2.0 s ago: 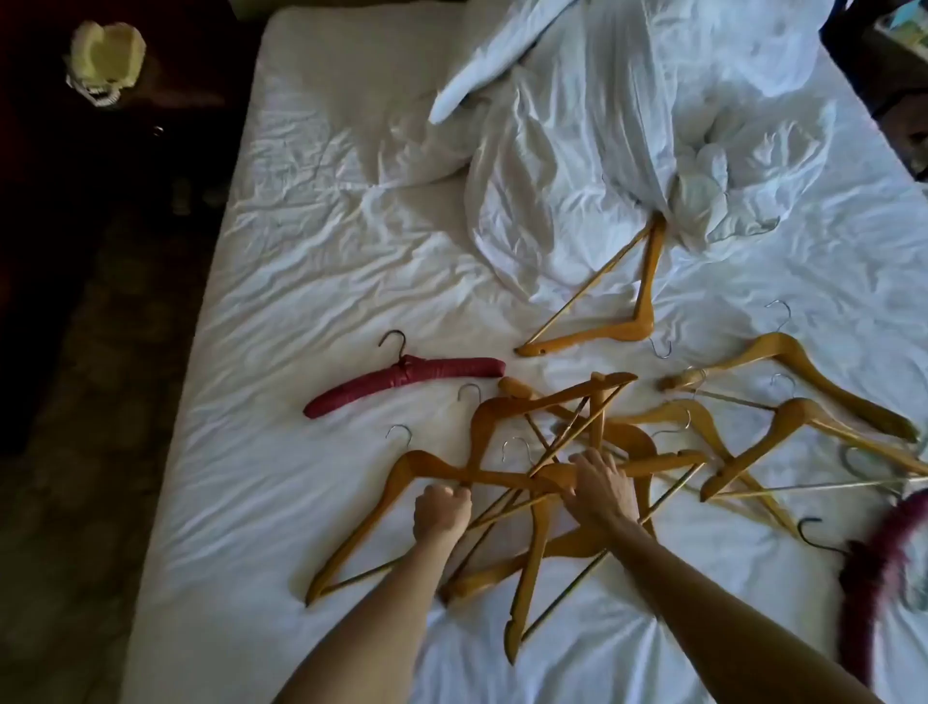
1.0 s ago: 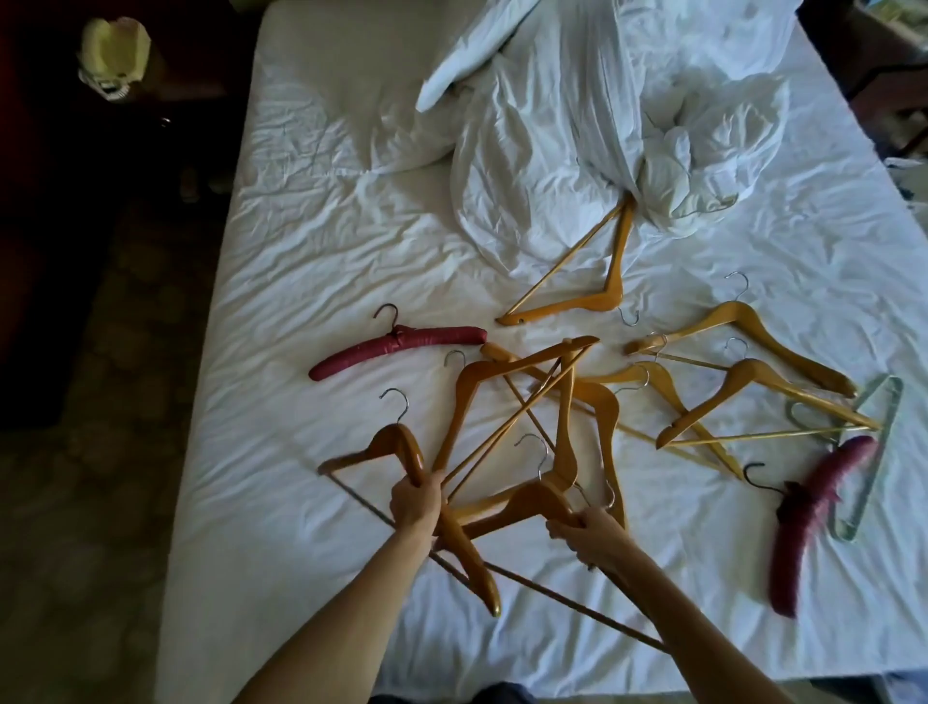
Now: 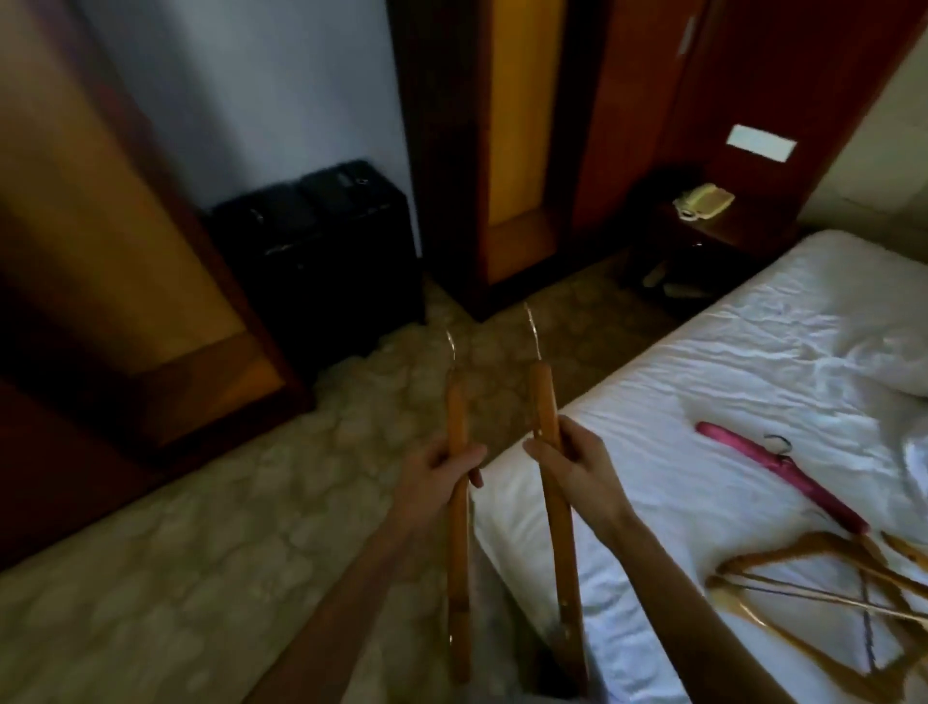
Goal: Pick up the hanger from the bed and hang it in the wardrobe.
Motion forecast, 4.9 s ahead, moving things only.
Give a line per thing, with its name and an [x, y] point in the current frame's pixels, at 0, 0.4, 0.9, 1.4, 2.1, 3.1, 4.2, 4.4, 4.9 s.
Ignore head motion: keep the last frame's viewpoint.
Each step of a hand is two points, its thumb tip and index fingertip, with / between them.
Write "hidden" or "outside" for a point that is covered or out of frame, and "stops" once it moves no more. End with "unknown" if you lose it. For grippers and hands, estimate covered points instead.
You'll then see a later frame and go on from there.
slim wooden hanger: [458, 472] [117, 501] outside outside outside outside hidden hidden hidden
slim wooden hanger: [554, 472] [181, 470] outside outside outside outside hidden hidden hidden
left hand: [484, 451]/[483, 474] [108, 454]/[121, 491] outside outside outside outside [125, 212]/[124, 218] [140, 272]/[145, 275] [132, 356]/[125, 359]
right hand: [528, 444]/[528, 448] [135, 451]/[140, 440] outside outside outside outside [123, 223]/[123, 226] [144, 273]/[146, 280] [114, 394]/[113, 400]

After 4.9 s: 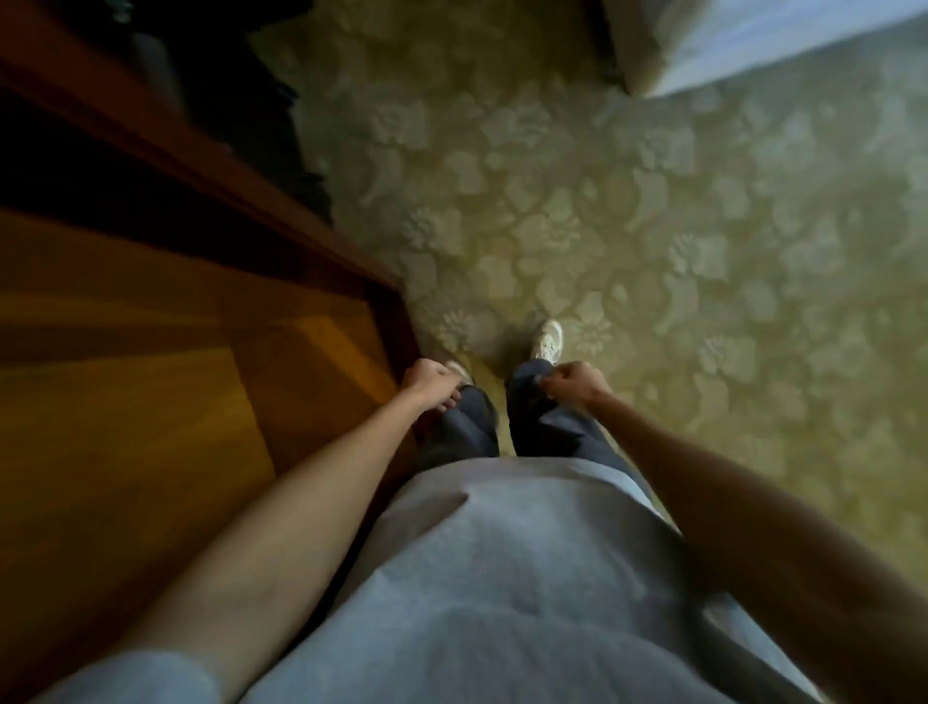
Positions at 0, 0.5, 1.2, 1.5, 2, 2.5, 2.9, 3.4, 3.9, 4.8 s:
left hand: [455, 379]/[457, 391] [651, 365]/[650, 376] [752, 192]/[749, 205] outside outside outside outside outside outside outside
right hand: [542, 384]/[543, 390] [697, 510]/[688, 519] outside outside outside outside outside outside outside outside

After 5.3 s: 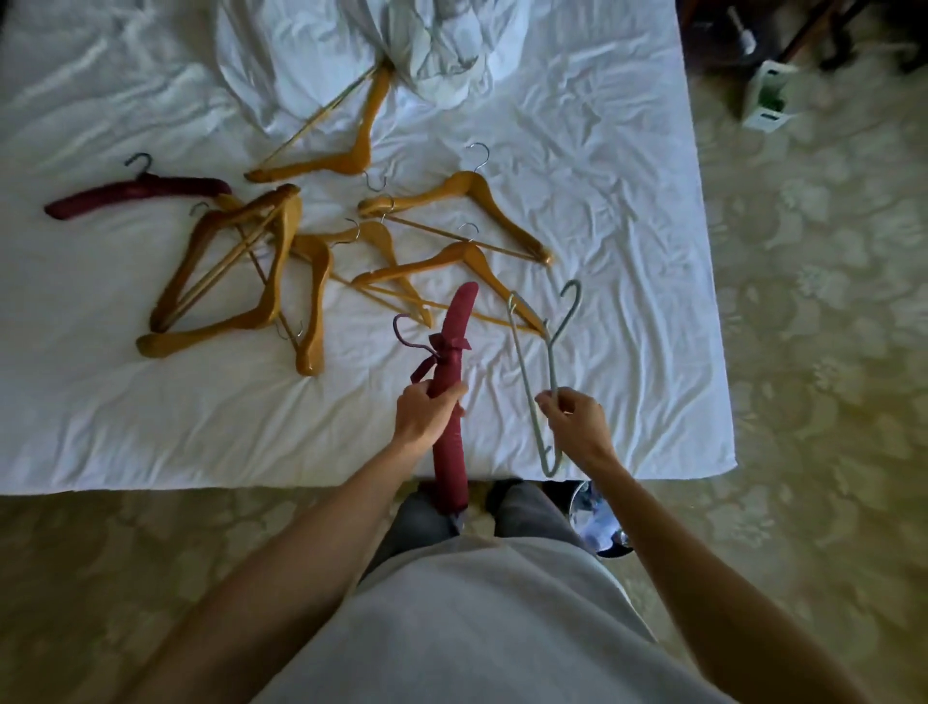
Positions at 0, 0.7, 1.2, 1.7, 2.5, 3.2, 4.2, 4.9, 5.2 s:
red padded hanger: [448, 382] [345, 467] outside outside outside hidden hidden hidden hidden
pale green plastic hanger: [542, 375] [345, 402] outside outside outside hidden hidden hidden hidden
left hand: [464, 385]/[460, 403] [348, 467]/[361, 490] outside outside outside unknown
right hand: [544, 398]/[543, 415] [366, 463]/[379, 471] outside outside outside unknown

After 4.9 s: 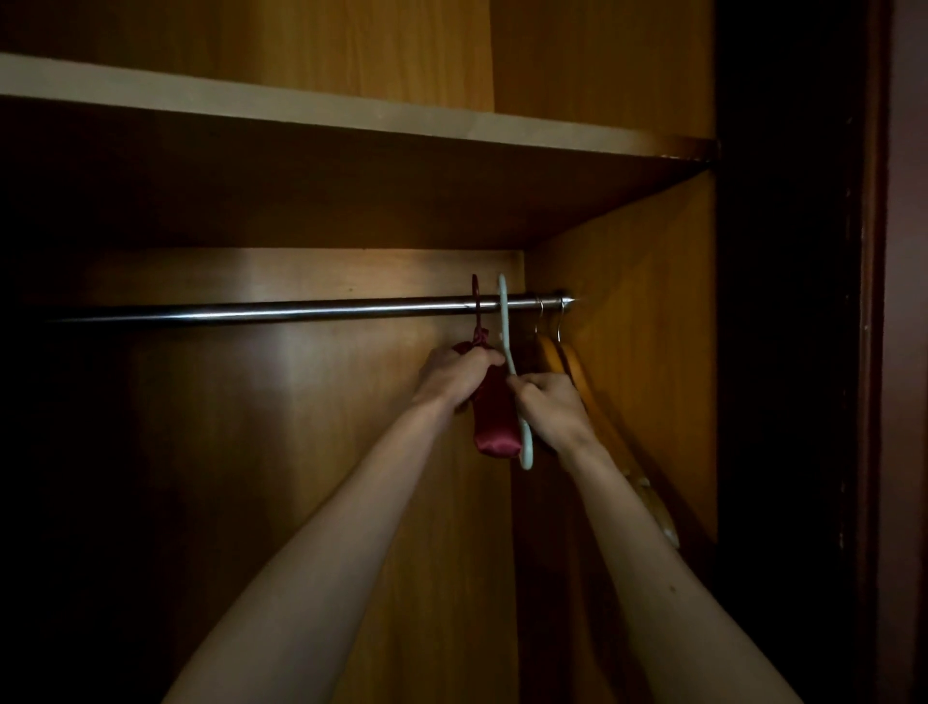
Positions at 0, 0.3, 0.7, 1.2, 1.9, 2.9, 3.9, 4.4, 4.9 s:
red padded hanger: [492, 395] [512, 398] [524, 409] [513, 398] hidden hidden hidden hidden hidden
pale green plastic hanger: [512, 373] [531, 383] [537, 391] [540, 400] hidden hidden hidden hidden hidden
left hand: [503, 352]/[495, 362] [521, 364]/[520, 374] [522, 361]/[524, 384] [513, 637]/[522, 637] outside unknown
right hand: [509, 373]/[499, 394] [531, 384]/[523, 407] [544, 401]/[532, 409] [550, 629]/[557, 603] outside unknown

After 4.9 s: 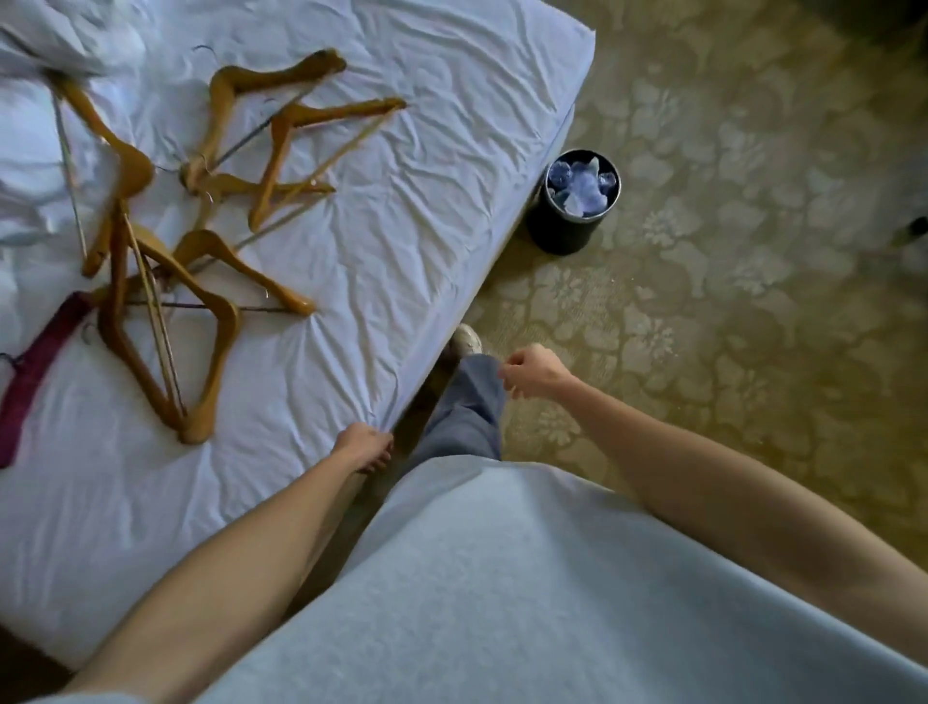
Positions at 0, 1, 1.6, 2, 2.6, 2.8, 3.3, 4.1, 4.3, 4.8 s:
slim wooden hanger: [287, 122] [287, 122] [287, 122] [287, 122] [285, 96] [290, 87] [305, 76] [398, 236] [424, 359] outside
wide-shouldered wooden hanger: [232, 86] [232, 86] [232, 86] [232, 86] [250, 35] outside outside [302, 194] [327, 338] outside
left hand: [388, 441]/[390, 455] [399, 171]/[408, 179] [323, 107]/[334, 113] [313, 97]/[333, 126] [301, 83]/[315, 92] [301, 78]/[319, 90] [280, 41]/[305, 60] [368, 208]/[387, 202] [397, 341]/[402, 340] outside
right hand: [510, 371]/[506, 384] [488, 114]/[489, 122] [315, 42]/[319, 54] [293, 69]/[292, 61] [331, 68]/[330, 59] [347, 40]/[347, 37] outside [384, 165]/[387, 162] [399, 299]/[399, 297] outside

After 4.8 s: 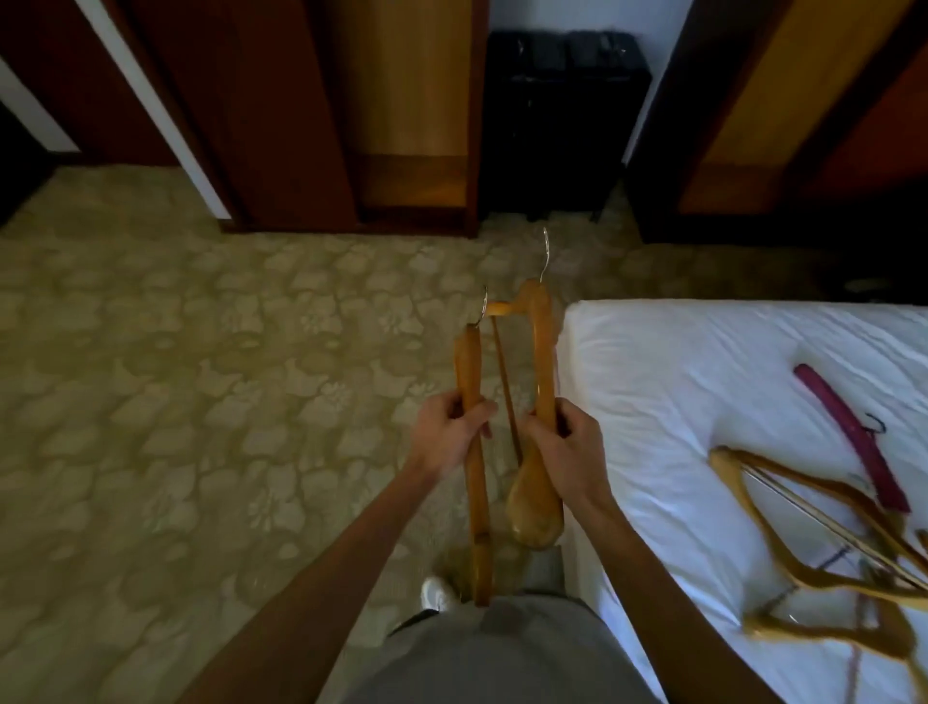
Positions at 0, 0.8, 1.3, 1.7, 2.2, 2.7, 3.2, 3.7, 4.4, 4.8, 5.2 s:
slim wooden hanger: [473, 421] [367, 179] [337, 98] [302, 32] outside outside outside outside outside outside outside
wide-shouldered wooden hanger: [542, 377] [411, 157] [368, 83] [338, 26] outside outside outside outside outside outside outside
left hand: [493, 405]/[491, 422] [379, 156]/[379, 165] [343, 77]/[345, 84] [307, 12]/[307, 14] outside outside outside outside outside outside outside
right hand: [521, 413]/[522, 416] [394, 157]/[396, 158] [351, 79]/[353, 83] [315, 17]/[316, 18] outside outside outside outside outside outside outside

